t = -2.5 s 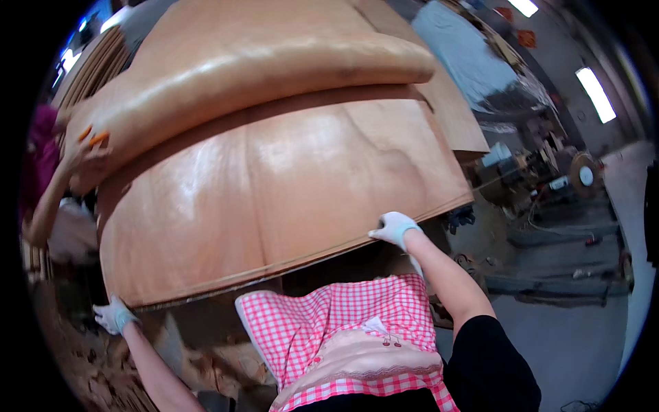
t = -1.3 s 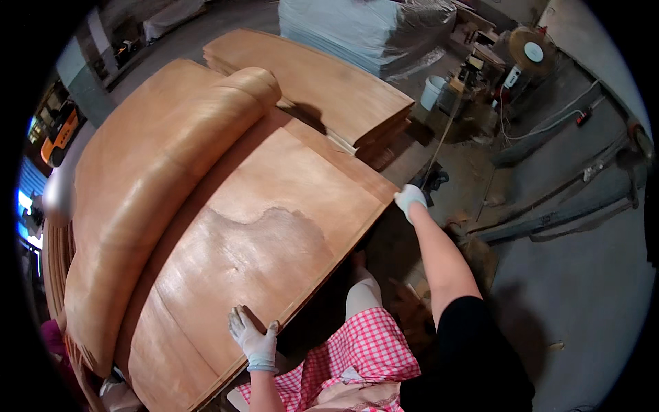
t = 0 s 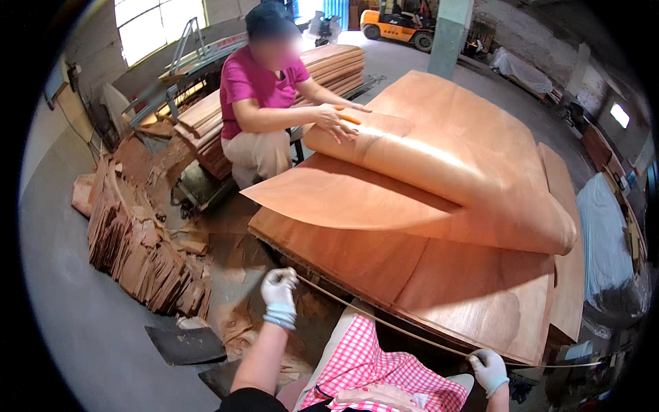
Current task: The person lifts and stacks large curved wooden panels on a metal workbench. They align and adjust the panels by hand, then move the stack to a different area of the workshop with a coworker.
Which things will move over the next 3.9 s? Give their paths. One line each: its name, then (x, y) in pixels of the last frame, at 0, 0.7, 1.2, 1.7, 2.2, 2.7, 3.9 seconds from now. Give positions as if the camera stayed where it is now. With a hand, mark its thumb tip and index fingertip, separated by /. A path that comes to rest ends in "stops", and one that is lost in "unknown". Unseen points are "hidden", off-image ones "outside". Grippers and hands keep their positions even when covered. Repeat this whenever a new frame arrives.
thin tan veneer tape strip: (376, 319) (347, 295) (347, 290) (380, 307) (443, 335) (470, 345) (488, 360)
left hand: (290, 282)/(289, 274) (252, 235)/(252, 237) (258, 226)/(251, 227) (253, 224)/(240, 219) (437, 327)/(438, 297) (427, 326)/(434, 293) (432, 354)/(433, 349)
right hand: (471, 359)/(471, 358) (476, 350)/(474, 354) (469, 340)/(471, 345) (465, 343)/(473, 348) (455, 339)/(461, 343) (523, 367)/(523, 365) (430, 354)/(428, 349)

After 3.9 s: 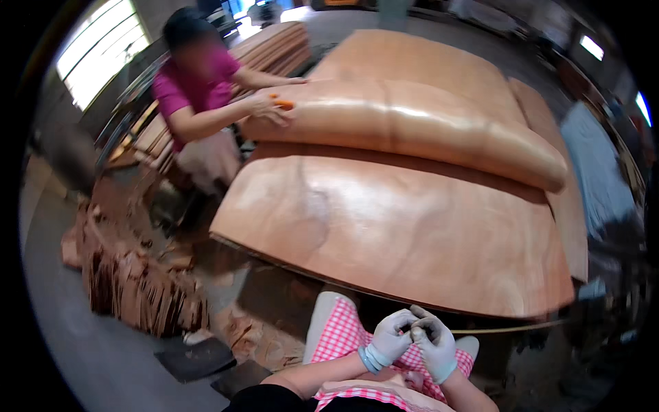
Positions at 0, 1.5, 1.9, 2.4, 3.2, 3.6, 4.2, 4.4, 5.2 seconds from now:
thin tan veneer tape strip: (484, 331) (427, 302) (469, 304) (532, 319) (501, 327) (349, 281) (362, 282) (403, 298) (481, 310)
left hand: (420, 329)/(420, 324) (346, 247)/(334, 220) (441, 298)/(439, 257) (428, 297)/(427, 258) (434, 325)/(435, 321) (253, 241)/(251, 243) (224, 228)/(219, 228) (273, 222)/(256, 208) (441, 301)/(442, 268)
right hand: (414, 332)/(413, 326) (465, 309)/(475, 310) (473, 306)/(474, 304) (533, 315)/(534, 313) (432, 329)/(432, 322) (472, 305)/(474, 305) (479, 307)/(490, 307) (474, 311)/(483, 312) (536, 319)/(536, 316)

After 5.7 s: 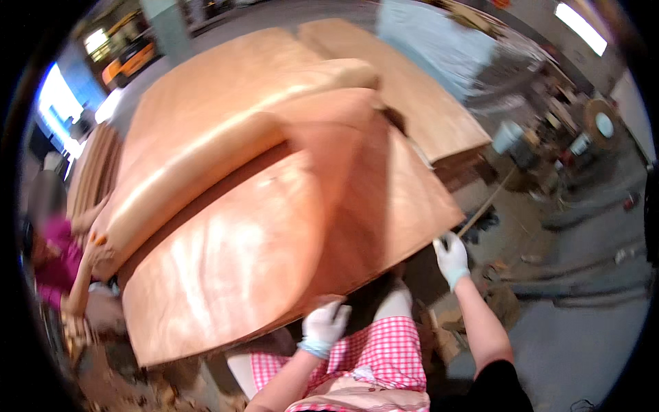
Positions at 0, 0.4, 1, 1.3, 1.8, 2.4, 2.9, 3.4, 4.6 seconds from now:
thin tan veneer tape strip: (479, 214) (370, 300) (226, 340) (245, 329) (326, 293) (380, 264) (497, 204) (347, 317) (312, 303)
left hand: (348, 311)/(342, 303) (316, 338)/(309, 331) (154, 357)/(154, 359) (158, 354)/(158, 353) (289, 298)/(262, 277) (316, 297)/(287, 270) (345, 312)/(338, 304) (295, 340)/(291, 337) (206, 316)/(185, 303)
right hand: (434, 240)/(439, 235) (307, 343)/(305, 333) (377, 263)/(385, 257) (369, 274)/(386, 263) (350, 282)/(363, 272) (456, 217)/(457, 214) (464, 223)/(465, 221) (293, 347)/(289, 338) (364, 275)/(379, 266)

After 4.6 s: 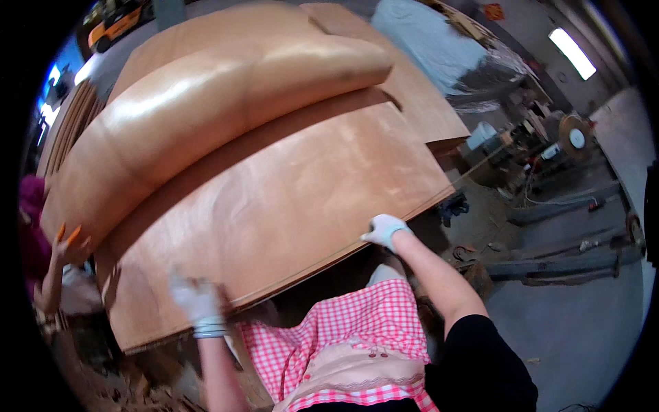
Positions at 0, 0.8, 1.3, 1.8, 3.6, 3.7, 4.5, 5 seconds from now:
thin tan veneer tape strip: (309, 268) (441, 197) (453, 200) (264, 290) (370, 231) (361, 237) (392, 250) (221, 307)
left hand: (198, 283)/(175, 269) (329, 258)/(305, 230) (375, 269)/(363, 256) (223, 307)/(222, 309) (314, 260)/(287, 232) unknown
right hand: (363, 240)/(374, 233) (437, 198)/(438, 197) (411, 232)/(409, 229) (316, 275)/(314, 265) (436, 196)/(436, 195) (437, 197)/(438, 196) (321, 299)/(313, 281) (386, 224)/(389, 222)

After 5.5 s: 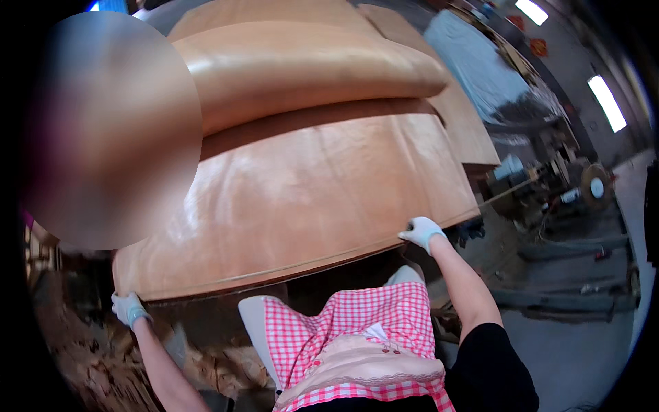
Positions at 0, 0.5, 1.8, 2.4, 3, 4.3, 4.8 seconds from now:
thin tan veneer tape strip: (288, 265) (381, 241) (415, 249) (253, 277) (353, 251) (465, 229) (268, 268)
left hand: (130, 291)/(118, 289) (369, 241)/(351, 212) (328, 273)/(327, 274) (127, 293)/(126, 295) (308, 248)/(285, 223) (401, 273)/(396, 258) (183, 281)/(180, 281)
right hand: (400, 238)/(410, 233) (390, 236)/(393, 234) (356, 278)/(353, 264) (420, 232)/(427, 228) (392, 238)/(400, 236) (408, 262)/(405, 252) (383, 243)/(385, 242)

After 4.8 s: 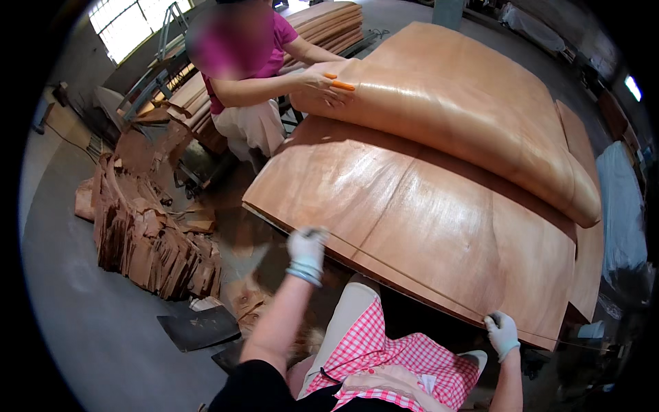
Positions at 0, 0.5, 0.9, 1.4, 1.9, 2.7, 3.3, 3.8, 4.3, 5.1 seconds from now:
thin tan veneer tape strip: (402, 276) (382, 274) (458, 309) (493, 323) (564, 361) (407, 282) (392, 274) (480, 315) (498, 326) (538, 347)
left hand: (325, 233)/(323, 231) (261, 200)/(258, 200) (434, 276)/(431, 246) (467, 311)/(475, 276) (471, 313)/(478, 286) (338, 245)/(337, 244) (261, 203)/(260, 201) (468, 303)/(475, 271) (466, 309)/(475, 273) (487, 348)/(494, 333)
right hand: (488, 320)/(488, 320) (497, 326)/(506, 328) (487, 322)/(493, 325) (532, 341)/(531, 339) (544, 347)/(543, 349) (482, 324)/(483, 323) (501, 326)/(510, 327) (489, 321)/(494, 322) (542, 343)/(541, 342) (497, 342)/(499, 334)

